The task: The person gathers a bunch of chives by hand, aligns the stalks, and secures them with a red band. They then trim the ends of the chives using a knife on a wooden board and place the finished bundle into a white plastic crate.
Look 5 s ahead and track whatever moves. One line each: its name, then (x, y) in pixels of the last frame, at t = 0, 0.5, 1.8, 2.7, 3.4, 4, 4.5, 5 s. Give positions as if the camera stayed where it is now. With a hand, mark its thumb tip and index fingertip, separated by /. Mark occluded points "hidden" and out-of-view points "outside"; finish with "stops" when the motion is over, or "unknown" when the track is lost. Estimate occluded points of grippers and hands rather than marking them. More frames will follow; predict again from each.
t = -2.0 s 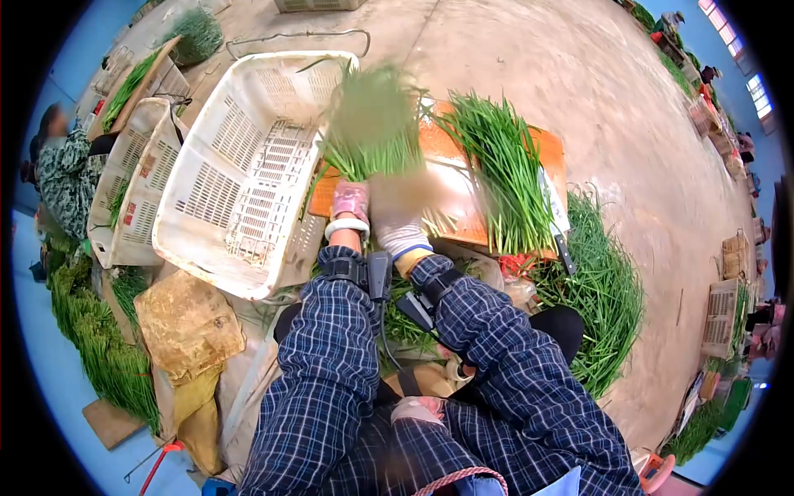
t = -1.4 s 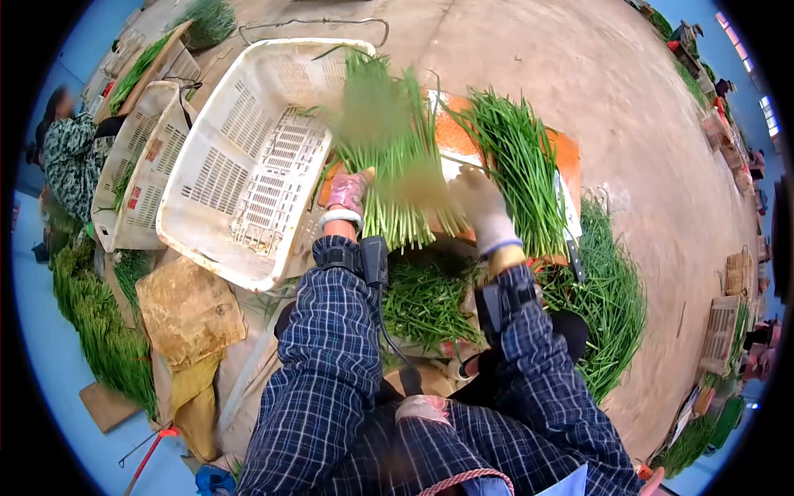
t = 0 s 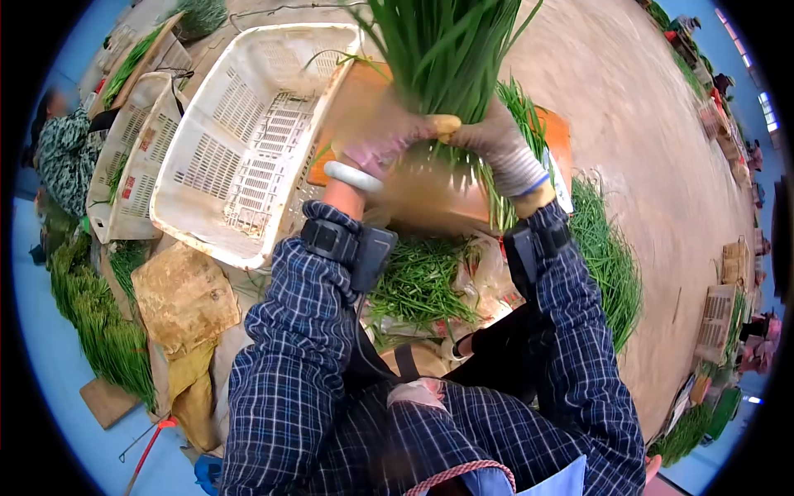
bunch of green chives: (444, 62) (432, 61) (418, 124) (427, 145) (438, 191) (510, 156) (443, 142) (440, 140)
left hand: (455, 125)/(449, 105) (421, 154)/(409, 119) (447, 164)/(410, 136) (431, 183)/(435, 176) (413, 268)/(422, 257) (517, 106)/(510, 96) (442, 200)/(396, 146) (416, 192)/(390, 155)
right hand: (437, 136)/(448, 85) (411, 135)/(419, 101) (394, 84)/(397, 75) (435, 196)/(440, 192) (446, 301)/(445, 287) (543, 218)/(538, 211) (512, 209)/(509, 194) (465, 203)/(467, 198)

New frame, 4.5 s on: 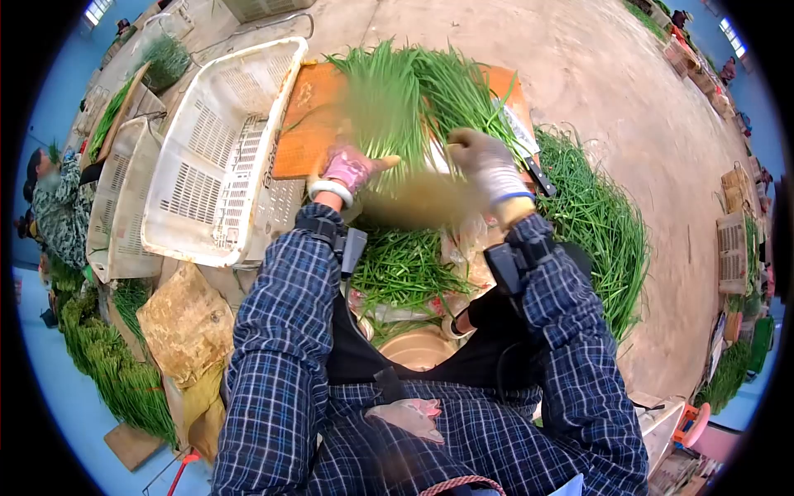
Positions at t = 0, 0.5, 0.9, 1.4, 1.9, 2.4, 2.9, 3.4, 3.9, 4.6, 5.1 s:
bunch of green chives: (385, 109) (384, 110) (382, 116) (378, 124) (374, 134) (374, 134) (380, 125) (375, 127) (369, 126) (370, 124) (385, 101)
single chive stalk: hidden hidden hidden hidden (406, 218) (416, 196) (516, 85) hidden hidden hidden hidden
left hand: (392, 159)/(341, 122) (368, 160)/(340, 135) (391, 159)/(350, 127) (358, 151)/(344, 134) (412, 235)/(411, 235) (419, 231)/(412, 211) (371, 164)/(328, 134) (341, 160)/(338, 153) (342, 173)/(338, 158) (347, 170)/(342, 160) (386, 137)/(357, 106)
right hand: (459, 146)/(454, 134) (417, 158)/(419, 154) (405, 219)/(407, 215) (436, 252)/(436, 246) (430, 259)/(430, 251) (414, 218)/(419, 218) (520, 99)/(503, 93) (408, 174)/(417, 165) (396, 175)/(401, 162) (386, 161)/(389, 156) (374, 169)/(379, 168)

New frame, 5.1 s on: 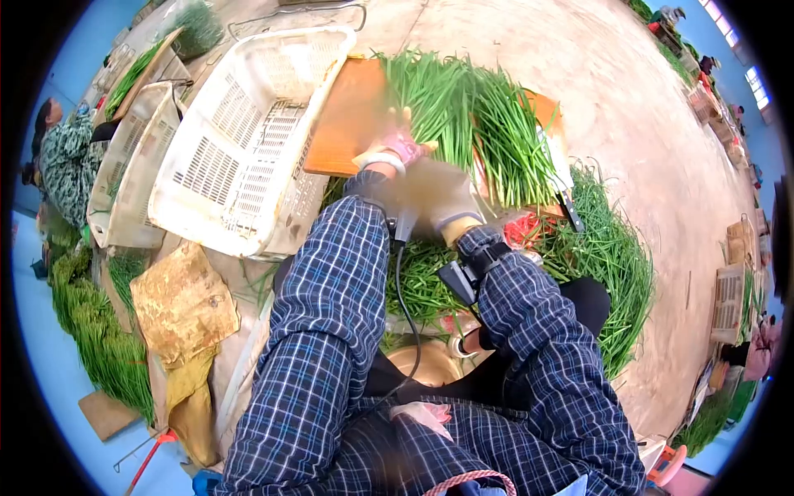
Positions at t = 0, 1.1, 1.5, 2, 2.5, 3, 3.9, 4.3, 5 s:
bunch of green chives: (437, 112) (430, 129) (431, 130) (433, 133) (420, 124) (415, 130) (421, 84) (493, 72) (491, 121)
left hand: (433, 148)/(407, 111) (434, 162)/(408, 111) (432, 170)/(405, 120) (435, 163)/(397, 116) (423, 152)/(365, 123) (402, 145)/(397, 141) (412, 126)/(404, 114) (517, 85)/(519, 100) (500, 131)/(467, 130)
right hand: (417, 179)/(421, 179) (432, 195)/(438, 196) (429, 218)/(431, 218) (467, 202)/(481, 193) (434, 182)/(451, 175) (425, 135)/(415, 140) (424, 142)/(440, 114) (497, 108)/(515, 83) (520, 144)/(535, 137)

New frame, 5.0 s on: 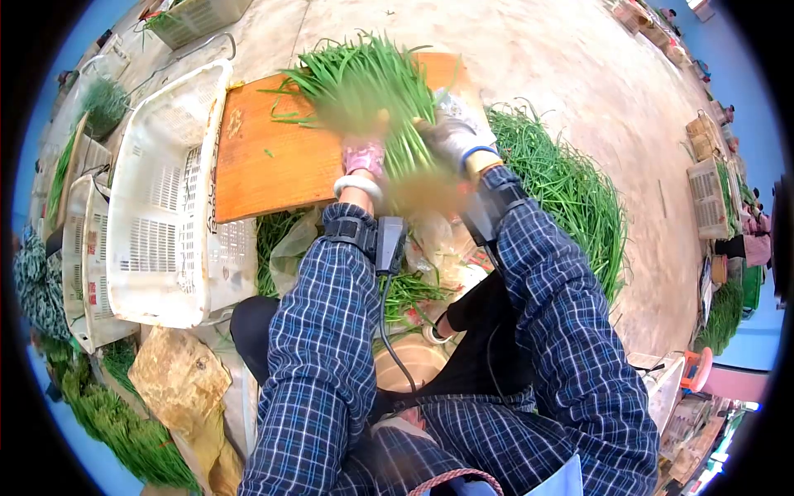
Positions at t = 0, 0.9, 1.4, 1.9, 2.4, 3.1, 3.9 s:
bunch of green chives: (378, 105) (334, 142) (327, 134) (305, 46) (311, 67) (313, 113) (313, 124)
left hand: (388, 114)/(358, 123) (330, 147)/(336, 150) (317, 162)/(330, 161) (313, 115)/(306, 73) (317, 168)/(302, 137) (315, 124)/(296, 139) (314, 120)/(265, 121)
right hand: (414, 120)/(434, 104) (341, 144)/(346, 162) (345, 149)/(329, 164) (329, 98)/(321, 93) (334, 147)/(334, 135) (331, 115)/(359, 121) (356, 152)/(360, 145)

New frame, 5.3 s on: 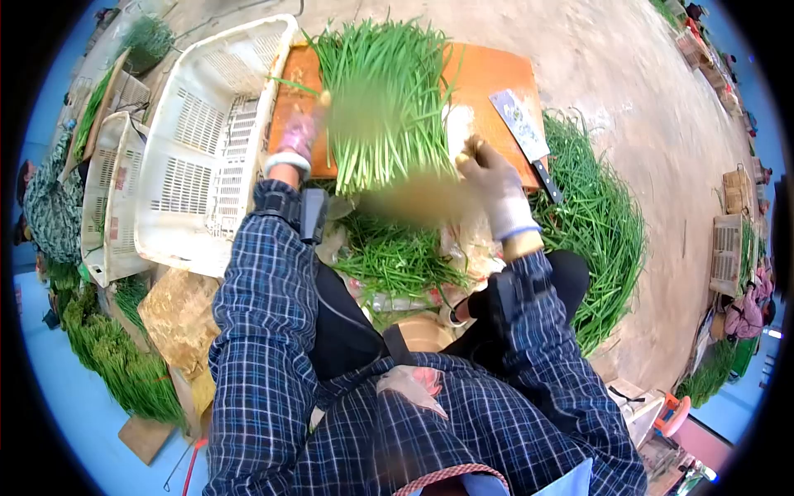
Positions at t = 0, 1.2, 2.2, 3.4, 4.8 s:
bunch of green chives: (385, 105) (380, 112) (391, 103) (382, 113) (385, 122)
left hand: (338, 95)/(304, 98) (381, 130)/(367, 115) (370, 117)/(365, 107) (382, 125)/(374, 131) (346, 124)/(319, 98)
right hand: (451, 167)/(464, 151) (358, 63)/(372, 60) (377, 85)/(376, 85) (400, 124)/(421, 101) (494, 194)/(495, 197)

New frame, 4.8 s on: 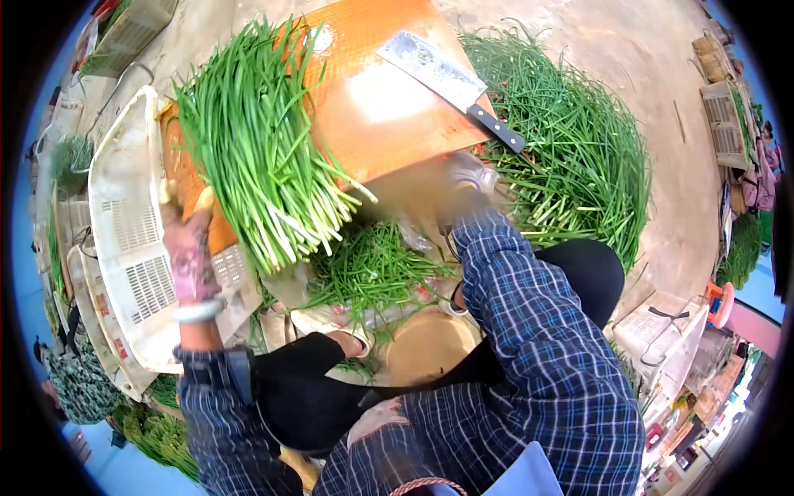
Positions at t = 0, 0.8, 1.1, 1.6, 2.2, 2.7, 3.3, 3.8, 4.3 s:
thin red band: hidden (412, 215) (374, 282) (399, 293) (316, 216) (262, 162) (289, 191) (277, 261) (375, 210)
left hand: (203, 197)/(174, 180) (381, 278)/(399, 271) (344, 314)/(366, 292) (373, 333)/(377, 320) (347, 360)/(351, 358) (206, 212)/(214, 207) (245, 214)/(248, 205) (207, 296)/(202, 275) (265, 262)/(274, 260)
right hand: (446, 155)/(449, 157) (413, 259)/(410, 250) (389, 312)/(382, 306) (392, 313)/(392, 313) (375, 286)/(372, 279) (311, 131)/(325, 133) (327, 169)/(330, 160) (368, 220)/(366, 232) (389, 197)/(397, 202)

